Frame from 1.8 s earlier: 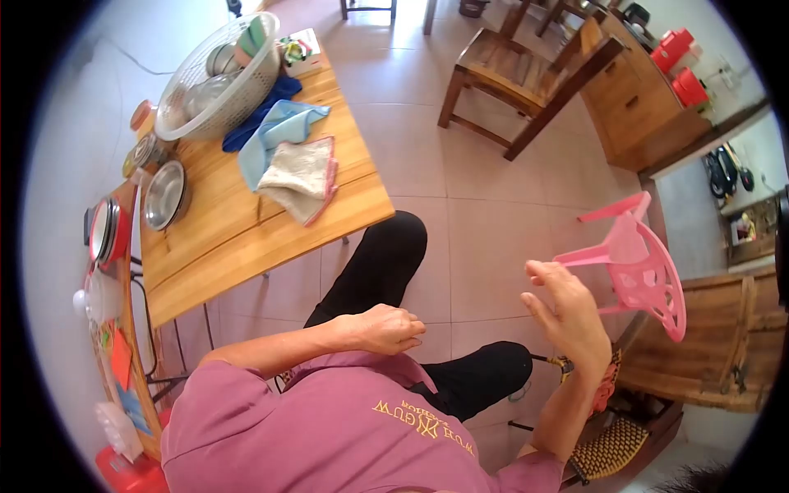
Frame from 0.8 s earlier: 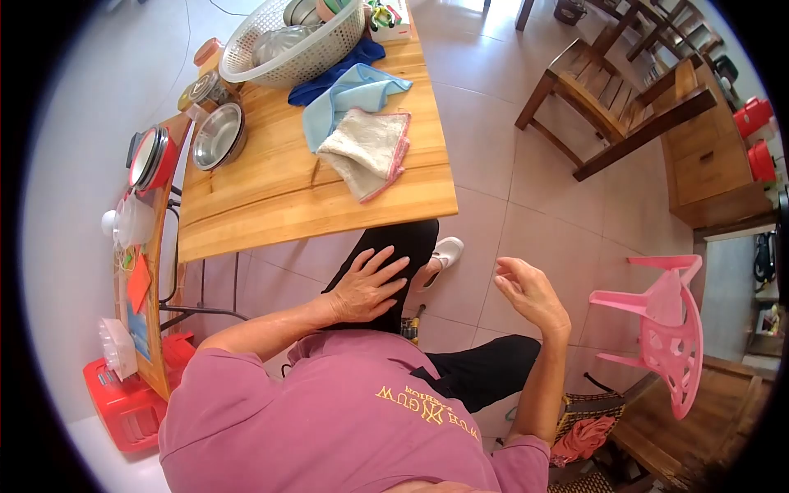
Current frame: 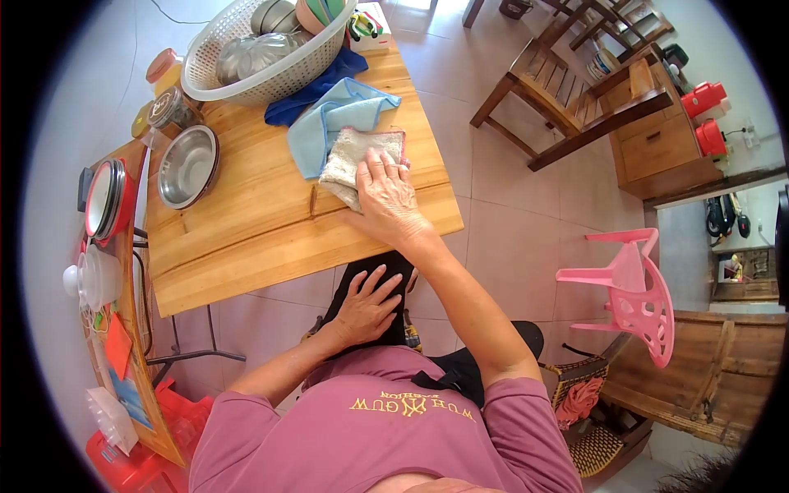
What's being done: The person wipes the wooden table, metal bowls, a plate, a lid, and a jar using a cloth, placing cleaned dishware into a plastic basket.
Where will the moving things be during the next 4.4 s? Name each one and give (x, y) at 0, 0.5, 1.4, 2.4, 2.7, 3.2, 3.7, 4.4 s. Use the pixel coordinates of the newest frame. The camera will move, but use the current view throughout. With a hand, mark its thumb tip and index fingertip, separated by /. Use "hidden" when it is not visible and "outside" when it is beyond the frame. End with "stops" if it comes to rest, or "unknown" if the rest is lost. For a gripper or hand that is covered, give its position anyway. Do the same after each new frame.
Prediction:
beige cloth with pink trim: (357, 165) (330, 202) (387, 175) stops
left hand: (392, 314)/(398, 298) (273, 209)/(304, 189) (228, 175)/(203, 149) (213, 174)/(204, 180) (215, 175)/(206, 186) (211, 176)/(204, 182) (279, 233)/(264, 202) (307, 272)/(288, 227)
right hand: (345, 209)/(367, 158) (328, 250)/(315, 212) (386, 210)/(369, 179) (388, 212)/(377, 179) (388, 212)/(381, 186) (388, 211)/(382, 184) (389, 211)/(380, 185) (397, 215)/(378, 182)

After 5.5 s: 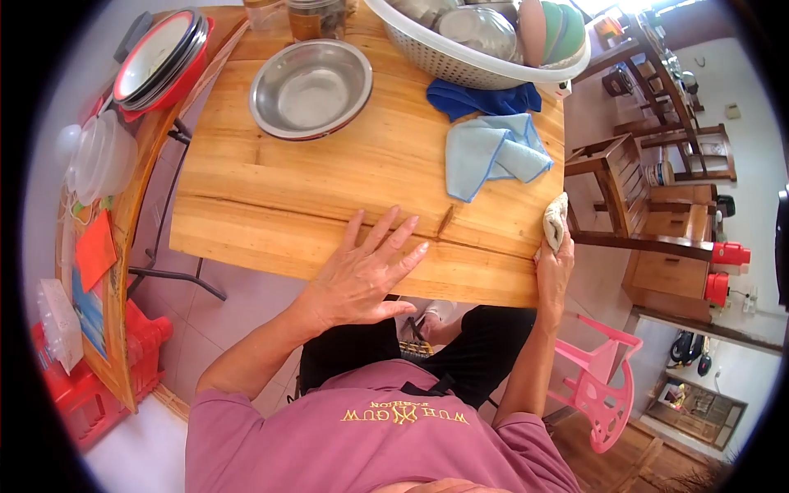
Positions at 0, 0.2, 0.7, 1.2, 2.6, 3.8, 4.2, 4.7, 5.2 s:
beige cloth with pink trim: (556, 222) (556, 226) (552, 229) (550, 229) (563, 243) (557, 257) (412, 264) (539, 278) (515, 311)
stainless steel bowl: (311, 89) (311, 89) (311, 89) (321, 81) (512, 332) (506, 337) (511, 337) (521, 317) (477, 333)
left hand: (408, 311)/(423, 248) (407, 311)/(427, 248) (402, 279)/(417, 224) (344, 125)/(329, 112) (532, 374)/(510, 371) (516, 382)/(504, 379) (523, 396)/(506, 383) (503, 369)/(501, 354) (465, 385)/(463, 382)
right hand: (547, 238)/(559, 216) (546, 244)/(559, 221) (549, 256)/(560, 227) (546, 257)/(557, 229) (571, 285)/(542, 256) (570, 291)/(538, 270) (501, 294)/(477, 285) (532, 292)/(519, 270) (572, 308)/(520, 270)

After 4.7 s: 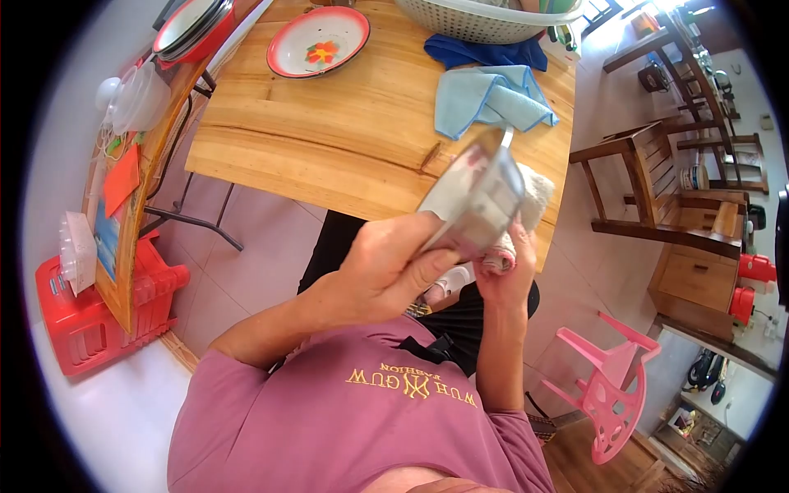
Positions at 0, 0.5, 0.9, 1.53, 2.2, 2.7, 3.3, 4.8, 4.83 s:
beige cloth with pink trim: (526, 203) (489, 224) (490, 216) (446, 217) (485, 204) (468, 220) (483, 202) (514, 179) (515, 179)
stainless steel bowl: (472, 197) (437, 239) (456, 244) (429, 275) (455, 185) (426, 264) (430, 241) (344, 41) (344, 26)
left hand: (455, 270)/(455, 250) (424, 305)/(421, 299) (449, 330)/(489, 263) (443, 242)/(452, 220) (433, 192)/(423, 129) (457, 243)/(453, 209) (448, 215)/(446, 185) (268, 25)/(289, 8) (269, 9)/outside
right hand: (517, 217)/(505, 194) (556, 223)/(498, 183) (476, 225)/(483, 197) (457, 240)/(466, 205) (482, 198)/(488, 180) (468, 240)/(480, 212) (464, 217)/(481, 196) (512, 181)/(521, 173) (512, 182)/(521, 173)

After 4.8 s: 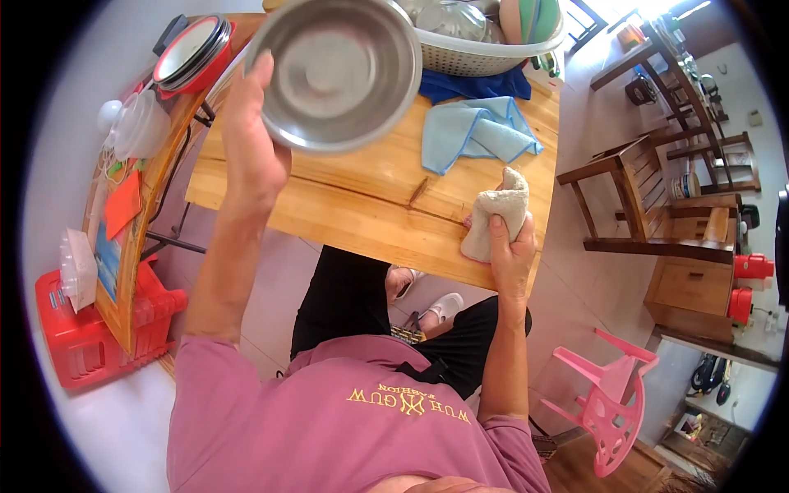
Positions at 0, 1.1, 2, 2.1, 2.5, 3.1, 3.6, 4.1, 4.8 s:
beige cloth with pink trim: (498, 212) (500, 212) (502, 214) (502, 213) (502, 214) (500, 215) (501, 214) (501, 214) (527, 185)
stainless steel bowl: (333, 71) (476, 21) (494, 30) (459, 24) stops
red-rimmed enamel plate with flower: (318, 78) (318, 78) (318, 78) (318, 78) (318, 78) (317, 80) (316, 85) (360, 103) (494, 280)
left hand: (262, 60)/(280, 42) outside (490, 28)/(508, 2) (472, 30)/outside (332, 92)/(318, 60) (333, 110)/(320, 111) (321, 116)/(321, 108) (347, 170)/(354, 152) (445, 359)/(461, 343)
right hand: (495, 215)/(505, 205) (496, 218)/(509, 206) (499, 217)/(511, 206) (500, 218)/(511, 207) (497, 219)/(510, 208) (497, 220)/(510, 208) (499, 219)/(511, 208) (499, 220)/(511, 208) (499, 245)/(500, 230)

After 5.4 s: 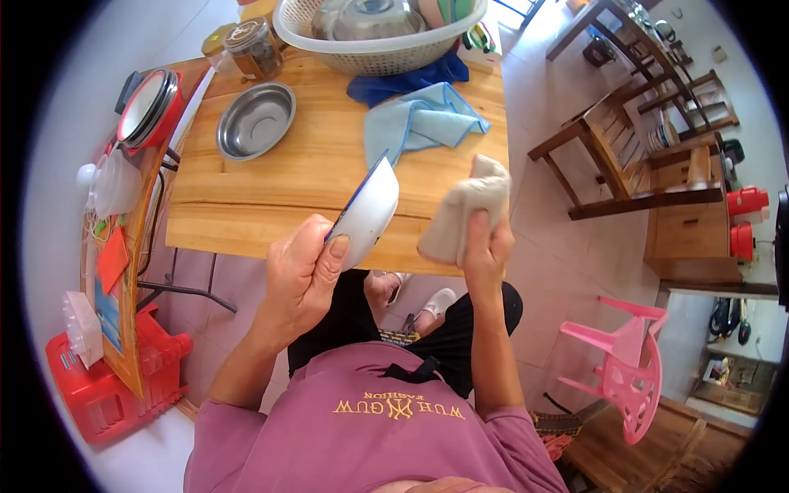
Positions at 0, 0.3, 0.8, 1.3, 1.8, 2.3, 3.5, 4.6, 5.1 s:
beige cloth with pink trim: (469, 207) (385, 240) (470, 187) (341, 243) (454, 254) (450, 232) (487, 215) (496, 215) (495, 215)
red-rimmed enamel plate with flower: (366, 216) (398, 246) (433, 279) (402, 241) (381, 214) (376, 247) (431, 225) (448, 211) (447, 212)
left hand: (350, 243)/(342, 245) (411, 267)/(400, 234) (453, 343)/(434, 340) (437, 312)/(430, 302) (408, 281)/(400, 272) (412, 308)/(404, 306) (314, 225)/(318, 225) (299, 243)/(296, 254) (302, 245)/(296, 257)
right hand: (469, 211)/(471, 197) (377, 274)/(416, 208) (472, 228)/(450, 220) (402, 252)/(381, 248) (425, 252)/(406, 229) (444, 236)/(430, 209) (469, 210)/(473, 197) (479, 206)/(490, 191) (480, 210)/(490, 196)

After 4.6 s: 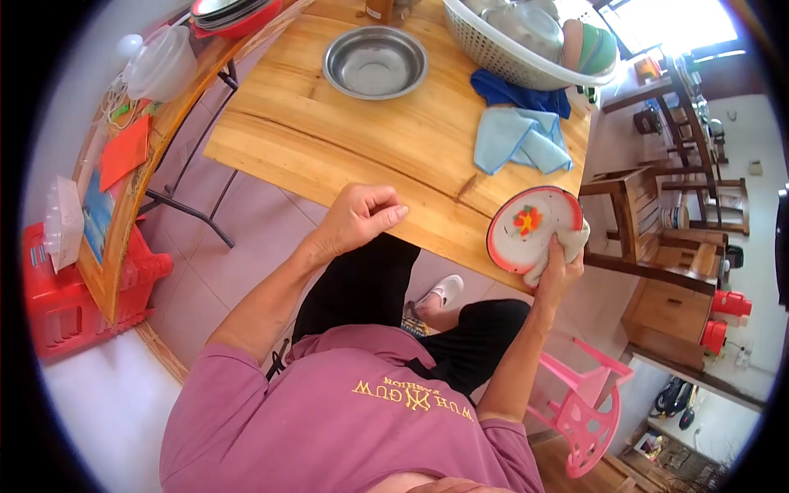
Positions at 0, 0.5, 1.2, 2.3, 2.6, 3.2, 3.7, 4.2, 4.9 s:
left hand: (402, 210)/(390, 220) (406, 214)/(389, 222) (410, 213)/(390, 223) (407, 217)/(387, 224) (409, 221)/(386, 227) (413, 301)/(403, 299) (397, 321)/(394, 318) (390, 327)/(389, 323) (397, 312)/(398, 305)

